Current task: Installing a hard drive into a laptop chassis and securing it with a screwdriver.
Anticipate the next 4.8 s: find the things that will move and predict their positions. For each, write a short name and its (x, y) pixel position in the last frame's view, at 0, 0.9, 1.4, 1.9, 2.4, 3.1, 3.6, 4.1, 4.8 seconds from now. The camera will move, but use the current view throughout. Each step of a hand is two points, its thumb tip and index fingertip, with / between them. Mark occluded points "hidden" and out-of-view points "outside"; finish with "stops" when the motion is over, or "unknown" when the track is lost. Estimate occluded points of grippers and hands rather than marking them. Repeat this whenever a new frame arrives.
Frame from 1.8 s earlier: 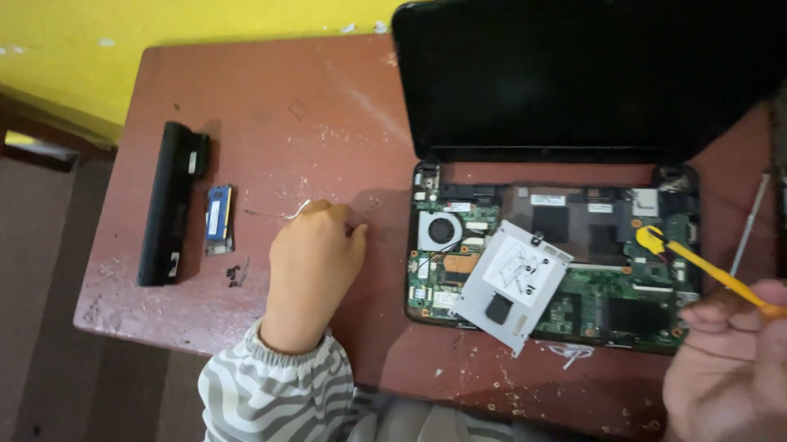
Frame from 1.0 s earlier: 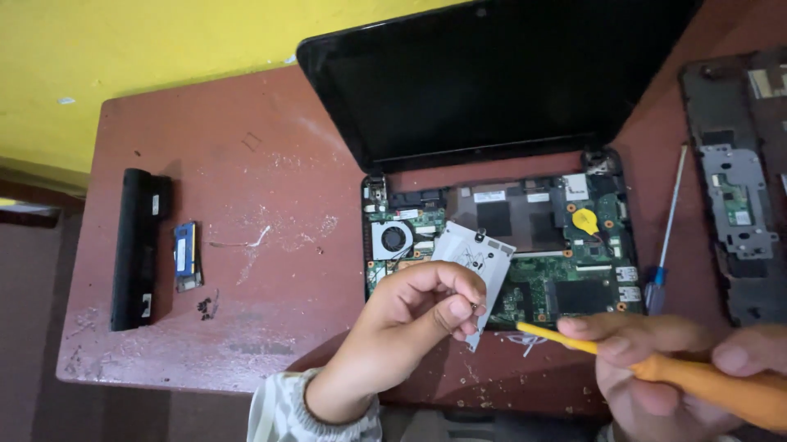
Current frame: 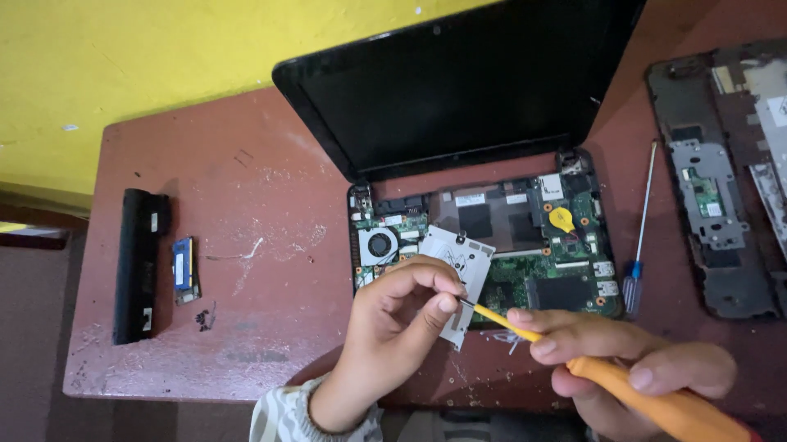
hard drive in metal caddy: (457, 270) (435, 264) (386, 248) (394, 252) (373, 217) (372, 210) (373, 210) (361, 202) (367, 210)
yellow-orange screwdriver: (605, 374) (683, 344) (675, 315) (659, 345) (590, 235) (551, 244) (539, 238) (532, 219) (530, 221)
tiny screw: (459, 297) hidden hidden hidden hidden (439, 260) (433, 258) (417, 242) (421, 247)
left hand: (453, 297)/(461, 292) (428, 316)/(419, 249) (390, 261)/(418, 240) (386, 245)/(418, 236) (369, 243)/(398, 209) (384, 247)/(388, 206) (385, 245)/(384, 200) (385, 235)/(373, 198) (392, 243)/(375, 207)
right hand: (576, 394)/(639, 378) (644, 335)/(710, 336) (675, 331)/(719, 306) (656, 298)/(696, 294) (629, 256)/(602, 240) (586, 259)/(535, 244) (551, 250)/(523, 238) (540, 235)/(539, 214) (531, 237)/(529, 208)

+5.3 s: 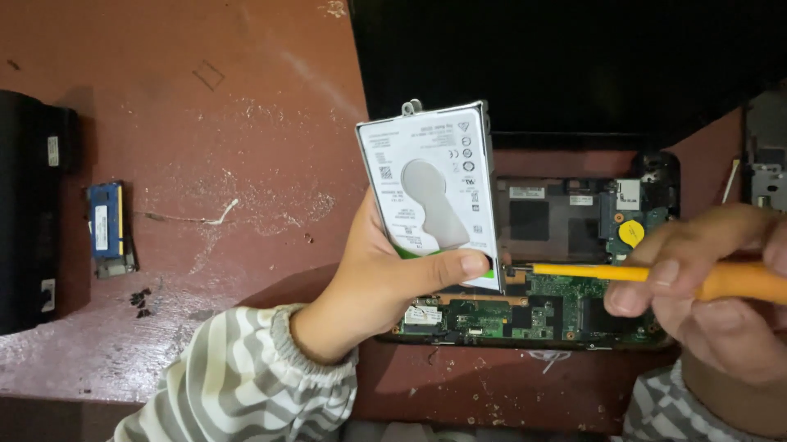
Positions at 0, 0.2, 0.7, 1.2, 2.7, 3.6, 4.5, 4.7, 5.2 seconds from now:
hard drive in metal caddy: (432, 196) (442, 201) (450, 208) (454, 205) stops
yellow-orange screwdriver: (701, 280) (709, 297) (721, 293) (719, 312) (734, 315) (730, 313) (730, 322) (715, 325) (722, 312)
tiny screw: (505, 266) (507, 274) (512, 286) (511, 277) (512, 280) (505, 270) (512, 278) stops
left hand: (480, 266)/(456, 184) (485, 268)/(468, 185) (486, 276)/(470, 182) (494, 270)/(481, 185) (489, 270)/(473, 192) (484, 258)/(464, 175) (491, 269)/(475, 196) (493, 267)/(477, 185) (488, 265)/(472, 183)
right hand: (711, 301)/(749, 272) (712, 316)/(767, 279) (742, 324)/(738, 287) (693, 318)/outside (692, 319)/(772, 281) (683, 324)/(764, 300) (725, 337)/(711, 320) (699, 338)/(786, 299) (712, 322)/(687, 304)

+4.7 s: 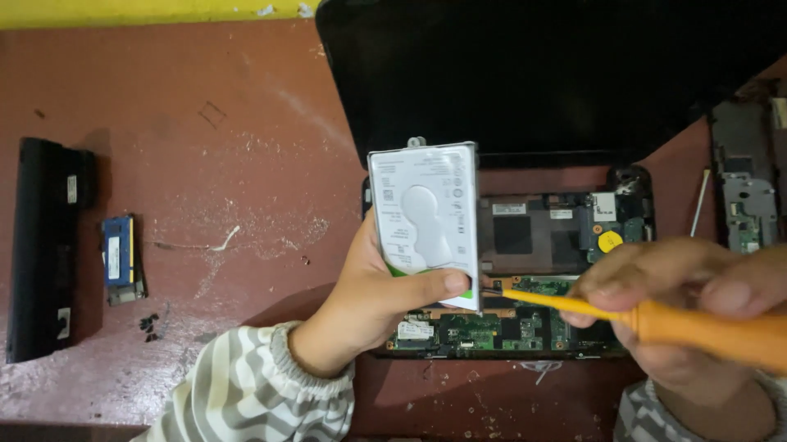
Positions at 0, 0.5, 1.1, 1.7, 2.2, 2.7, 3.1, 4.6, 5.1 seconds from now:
hard drive in metal caddy: (425, 223) (424, 220) (420, 215) (426, 217) (419, 205) (419, 213) (412, 213) (249, 142) (289, 161)
yellow-orange screwdriver: (658, 322) (661, 309) (666, 297) (667, 301) (657, 293) (667, 311) (662, 297) hidden outside
tiny screw: (481, 290) (479, 286) (478, 279) (483, 281) (474, 273) (477, 280) (474, 278) hidden hidden
left hand: (465, 278)/(449, 204) (460, 276)/(445, 203) (460, 272)/(439, 192) (465, 274)/(445, 198) (455, 265)/(432, 187) (459, 271)/(435, 188) (453, 269)/(421, 190) (241, 159)/(247, 126) (282, 200)/(279, 168)
right hand: (651, 336)/(706, 293) (652, 319)/(632, 304) (633, 304)/(659, 279) (637, 302)/(709, 274) (653, 311)/(676, 281) (619, 321)/(664, 293) (619, 306)/(650, 294) unknown

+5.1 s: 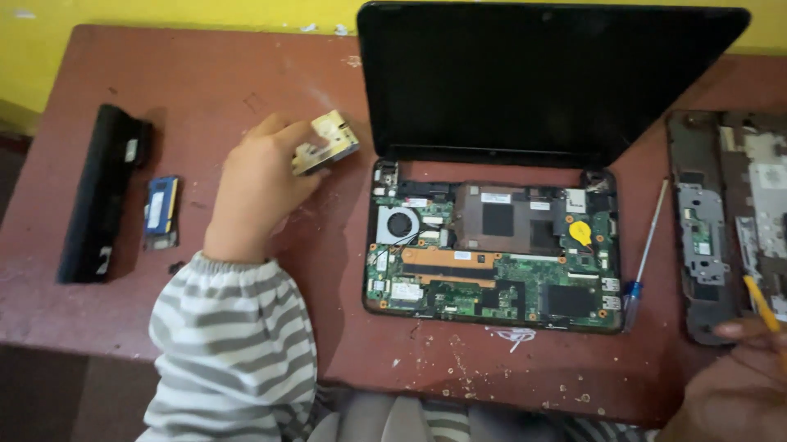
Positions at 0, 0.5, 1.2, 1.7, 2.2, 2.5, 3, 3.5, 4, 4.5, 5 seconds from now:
hard drive in metal caddy: (322, 144) (324, 143) (325, 145) (317, 148) (387, 206) (440, 261) (481, 260) (462, 218) (438, 204) (463, 215) (476, 204)
yellow-orange screwdriver: (775, 331) outside (653, 298) (661, 326) stops
left hand: (311, 176)/(313, 148) (327, 184)/(319, 147) (345, 172)/(324, 107) (343, 182)/(305, 94) (416, 242)/(375, 165) (473, 296)/(445, 230) (464, 279)/(457, 270) (455, 230)/(451, 209) (448, 234)/(420, 185) (422, 200)/(427, 209) (422, 206)/(427, 206)
right hand: (767, 354)/(753, 337) (763, 353)/(735, 319) (699, 302)/(663, 287) (620, 279)/(581, 241) (582, 246)/(569, 216) (458, 282)/(464, 246) (538, 231)/(514, 199) (555, 330)/(542, 319) (455, 273)/(489, 232) (486, 241)/(488, 215) (497, 243)/(522, 184)

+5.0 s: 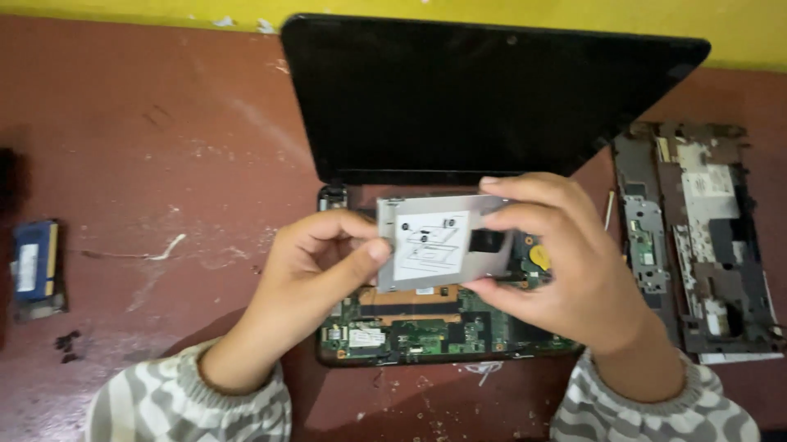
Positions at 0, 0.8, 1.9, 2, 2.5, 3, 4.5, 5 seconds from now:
hard drive in metal caddy: (443, 242) (448, 240) (504, 234) (574, 232) (666, 276) (594, 227) (476, 245) (476, 242)
left hand: (383, 250)/(389, 248) (382, 245)/(373, 245) (407, 278)/(375, 234) (412, 298)/(380, 242) (391, 258)/(404, 262) (397, 278)/(413, 264) (412, 242)/(408, 232) (411, 242)/(413, 228)
right hand: (466, 278)/(493, 220) (468, 273)/(496, 234) (546, 277)/(573, 241) (587, 275)/(560, 233) (694, 263)/(644, 254) (589, 267)/(555, 191) (506, 279)/(497, 242) (504, 274)/(494, 239)

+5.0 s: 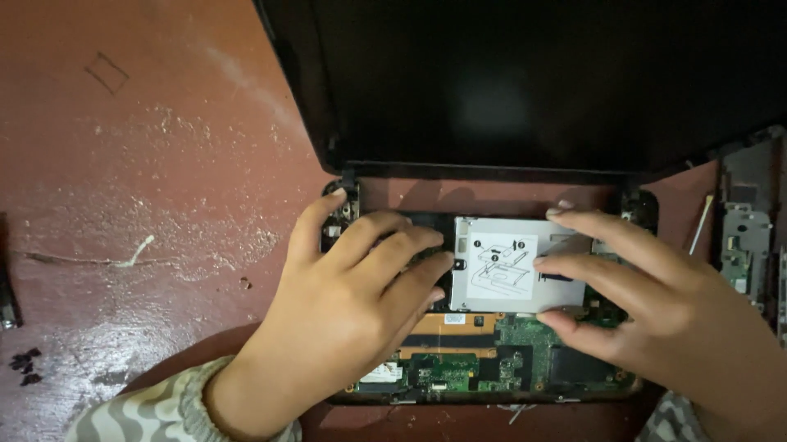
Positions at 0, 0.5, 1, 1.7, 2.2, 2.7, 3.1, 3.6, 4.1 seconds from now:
left hand: (437, 275)/(442, 260) (447, 278)/(442, 257) (443, 266)/(443, 257) (435, 255)/(442, 263) (434, 257)/(448, 267) (444, 257)/(445, 261) stops
right hand: (551, 309)/(545, 265) (545, 313)/(536, 265) (536, 324)/(536, 251) (576, 278)/(585, 262) (608, 257)/(609, 241) (561, 275)/(572, 251) (548, 289)/(558, 262) (556, 276)/(567, 284) (561, 273)/(582, 291)

